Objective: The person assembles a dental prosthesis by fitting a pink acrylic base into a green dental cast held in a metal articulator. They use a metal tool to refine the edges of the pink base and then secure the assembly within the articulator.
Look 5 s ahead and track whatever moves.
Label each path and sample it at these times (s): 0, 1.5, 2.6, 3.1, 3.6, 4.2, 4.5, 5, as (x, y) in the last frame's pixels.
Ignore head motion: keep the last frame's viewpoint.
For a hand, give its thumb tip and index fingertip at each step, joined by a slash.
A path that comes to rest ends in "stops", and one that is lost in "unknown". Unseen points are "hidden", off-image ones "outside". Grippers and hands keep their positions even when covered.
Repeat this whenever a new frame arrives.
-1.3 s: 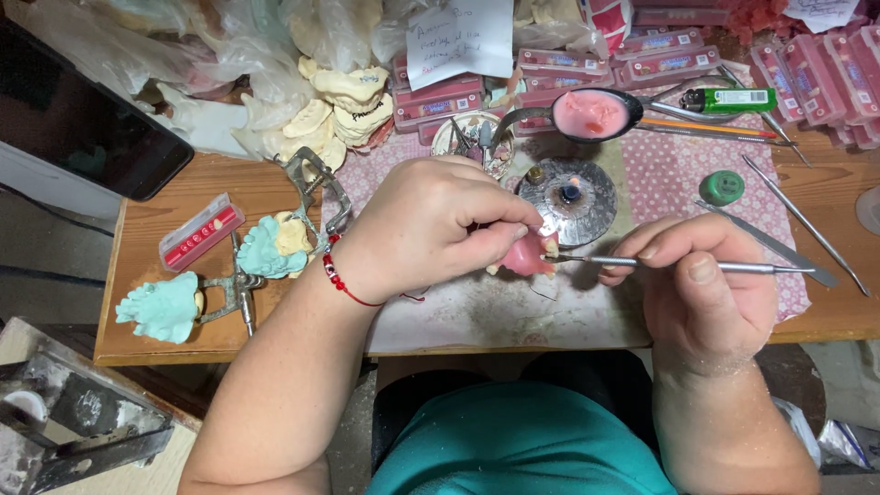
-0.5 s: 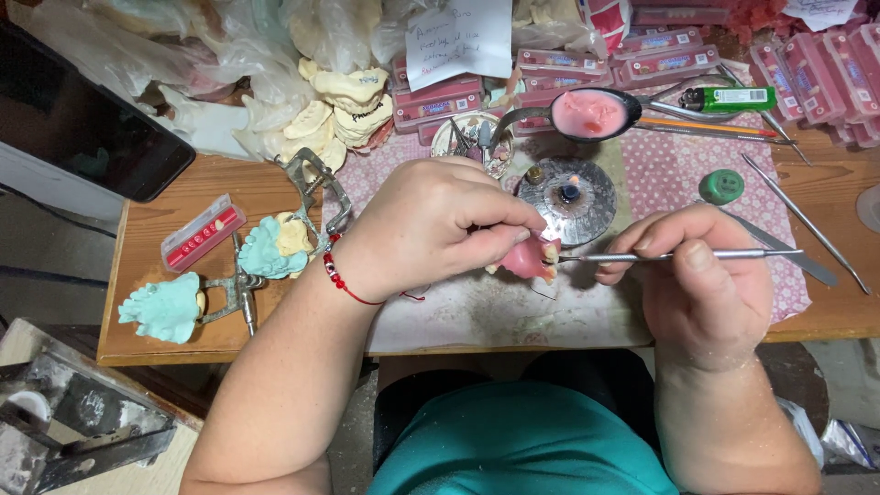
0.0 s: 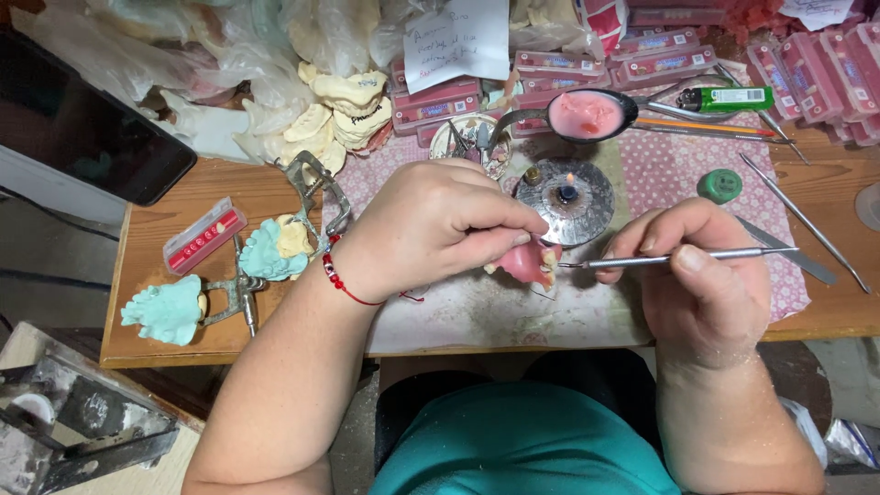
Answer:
pink denture base with teeth: (525, 263) (517, 256) (511, 237) (513, 240) (514, 233) stops
metal wax carving tool: (675, 258) (673, 228) (668, 222) (673, 222) (674, 221) (659, 277) (656, 278) (655, 286)
left hand: (527, 232)/(540, 229) (509, 211)/(523, 227) (506, 224)/(515, 230) stops
right hand: (679, 257)/(651, 253) (686, 212)/(636, 209) (675, 207)/(635, 202) (680, 208)/(643, 203) (680, 208)/(643, 203) (674, 289)/(640, 270) (672, 289)/(636, 271) (665, 295)/(629, 279)

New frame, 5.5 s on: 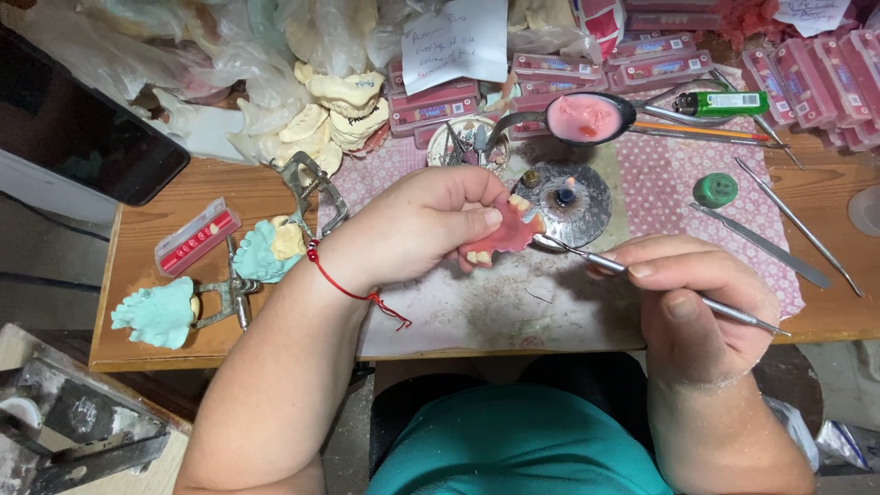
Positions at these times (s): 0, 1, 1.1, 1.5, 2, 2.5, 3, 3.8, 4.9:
pink denture base with teeth: (507, 231) (503, 248) (505, 246) (503, 244) (504, 243) (505, 259) (502, 264) (508, 256) (509, 254)
metal wax carving tool: (661, 285) (660, 290) (661, 291) (662, 298) (669, 280) (659, 229) (665, 230) (661, 286) (673, 232)
left hand: (502, 217)/(512, 223) (503, 232)/(516, 235) (503, 231)/(517, 235) (503, 228)/(511, 235) (500, 226)/(513, 230) (498, 251)/(502, 251) (491, 254)/(515, 248) (498, 252)/(503, 257) (501, 249)/(511, 243)
right hand: (675, 294)/(640, 280) (660, 293)/(636, 278) (660, 296)/(633, 281) (660, 298)/(635, 290) (675, 283)/(636, 260) (671, 214)/(626, 211) (665, 216)/(633, 208) (657, 284)/(628, 271) (673, 218)/(642, 214)

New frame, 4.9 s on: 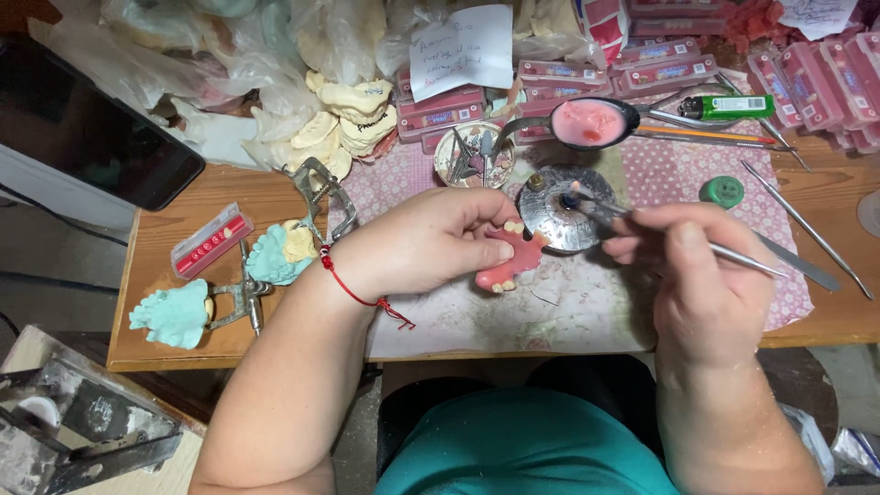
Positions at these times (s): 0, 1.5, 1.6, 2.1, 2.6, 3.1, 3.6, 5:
pink denture base with teeth: (513, 257) (518, 227) (518, 227) (519, 229) (519, 230) (518, 230) (518, 233) (506, 213)
metal wax carving tool: (675, 235) (675, 229) (676, 232) (654, 281) (652, 280) (646, 285) stops
left hand: (505, 252)/(515, 246) (498, 227)/(503, 214) (498, 230)/(505, 213) (502, 231)/(499, 224) (500, 229)/(498, 223) (500, 231)/(497, 225) (496, 234)/(502, 226) (495, 222)/(508, 208)
right hand: (675, 221)/(645, 217) (672, 216)/(644, 209) (673, 217)/(646, 209) (658, 287)/(622, 271) (653, 283)/(622, 269) (648, 292)/(614, 275) (643, 293)/(611, 279) (665, 309)/(619, 269)

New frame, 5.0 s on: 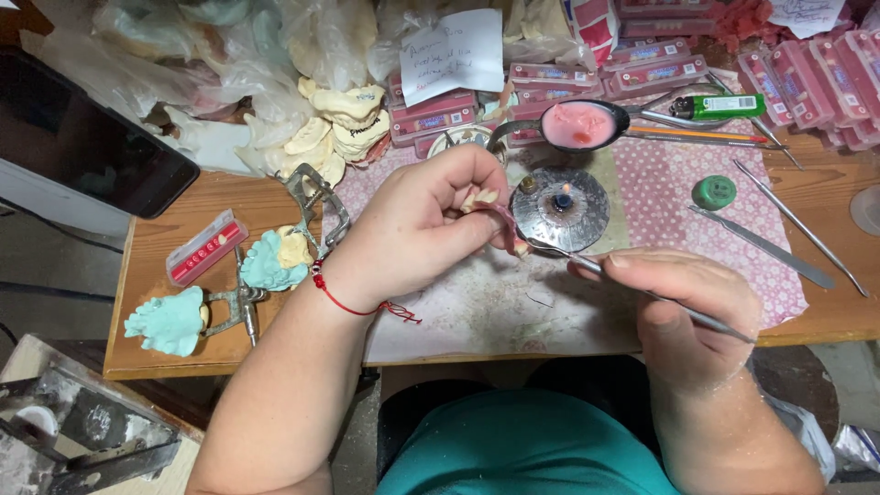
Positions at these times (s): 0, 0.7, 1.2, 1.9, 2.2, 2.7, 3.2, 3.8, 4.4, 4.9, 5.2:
pink denture base with teeth: (498, 216) (499, 214) (494, 207) (504, 211) (502, 209) (500, 204) (491, 199) (482, 187) (486, 195) (483, 197) (495, 216)
metal wax carving tool: (639, 290) (637, 289) (640, 287) (664, 276) (630, 282) (637, 283) (633, 286) (646, 289) (672, 215) (679, 204) (666, 239)
left hand: (488, 224)/(500, 210) (490, 220)/(495, 204) (484, 208)/(489, 189) (493, 218)/(509, 207) (490, 219)/(507, 208) (491, 217)/(503, 206) (478, 214)/(499, 200) (485, 202)/(489, 194) (478, 205)/(499, 201) (468, 214)/(501, 218) (480, 228)/(464, 226)
right hand: (657, 309)/(612, 269) (653, 315)/(616, 266) (653, 300)/(613, 263) (671, 286)/(630, 248) (643, 304)/(604, 262) (662, 312)/(626, 258) (657, 308)/(613, 261) (662, 302)/(624, 263) (666, 217)/(660, 190) (632, 278)/(676, 189) (661, 241)/(663, 232)

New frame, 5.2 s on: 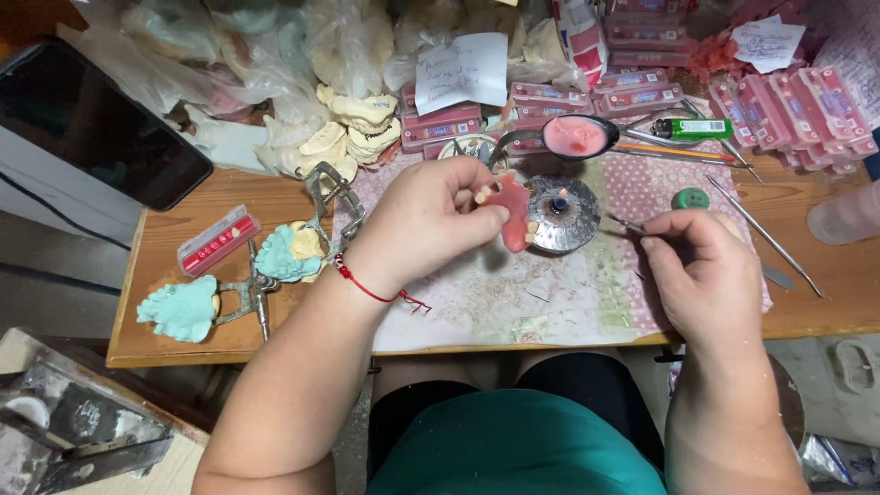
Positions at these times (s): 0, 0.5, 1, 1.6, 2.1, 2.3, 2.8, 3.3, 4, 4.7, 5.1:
pink denture base with teeth: (510, 208) (512, 260) (434, 305) (472, 273) (477, 279) (482, 282) (409, 352) (414, 363) (426, 360) (434, 342) (419, 347)
metal wax carving tool: (657, 238) (634, 252) stops
green dental cast on articulator half with hinge pin: (194, 307) (194, 307) (194, 307) (200, 310) (166, 343) (171, 366) (368, 355) (399, 361) (409, 363) (424, 352) (408, 349)
left hand: (496, 218)/(482, 215) (512, 261)/(480, 254) (423, 338)/(400, 316) (245, 315)/(150, 303) (199, 336)/(99, 341) (212, 347)/(103, 366) (379, 366)/(333, 323) (427, 354)/(372, 328) (432, 353)/(387, 332) (439, 358)/(395, 313) (430, 346)/(375, 305)
right hand: (652, 240)/(654, 232) (620, 258)/(625, 266) (463, 312)/(473, 276) (482, 282)/(489, 260) (485, 284)/(496, 263) (490, 287)/(504, 266) (421, 355)/(427, 316) (408, 356)/(434, 327) (422, 349)/(426, 311) (459, 341)/(459, 298) (440, 406)/(434, 339)

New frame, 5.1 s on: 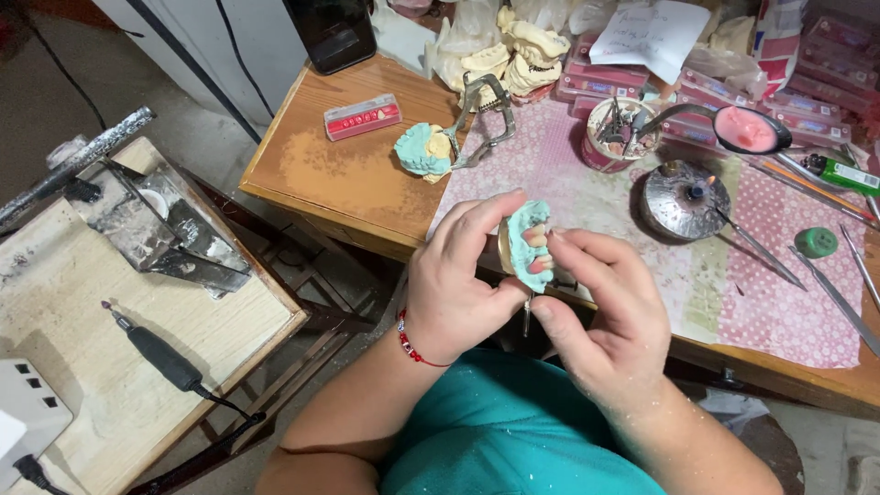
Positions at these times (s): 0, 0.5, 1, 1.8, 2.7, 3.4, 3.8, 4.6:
pink denture base with teeth: (538, 249) (503, 245) (359, 202) (367, 258) (463, 264) (461, 269) (383, 217) (470, 283)
green dental cast on articulator half with hinge pin: (525, 247) (494, 245) (367, 212) (367, 264) (459, 268) (457, 271) (387, 224) (476, 264)
green and yellow dental cast on articulator frame: (440, 140) (440, 140) (440, 140) (489, 209) (506, 365) (512, 357) (488, 326) (484, 301)
left hand: (538, 257)/(515, 198) (505, 259)/(478, 201) (387, 218)/(326, 161) (406, 276)/(382, 212) (482, 285)/(498, 226) (476, 272)/(486, 223) (425, 230)/(411, 174) (474, 270)/(507, 210)
right hand: (541, 302)/(559, 244) (504, 293)/(512, 237) (504, 172)/(531, 133) (536, 161)/(521, 159) (559, 255)/(474, 270) (540, 243)/(496, 280) (545, 335)/(478, 246) (507, 314)/(485, 256)

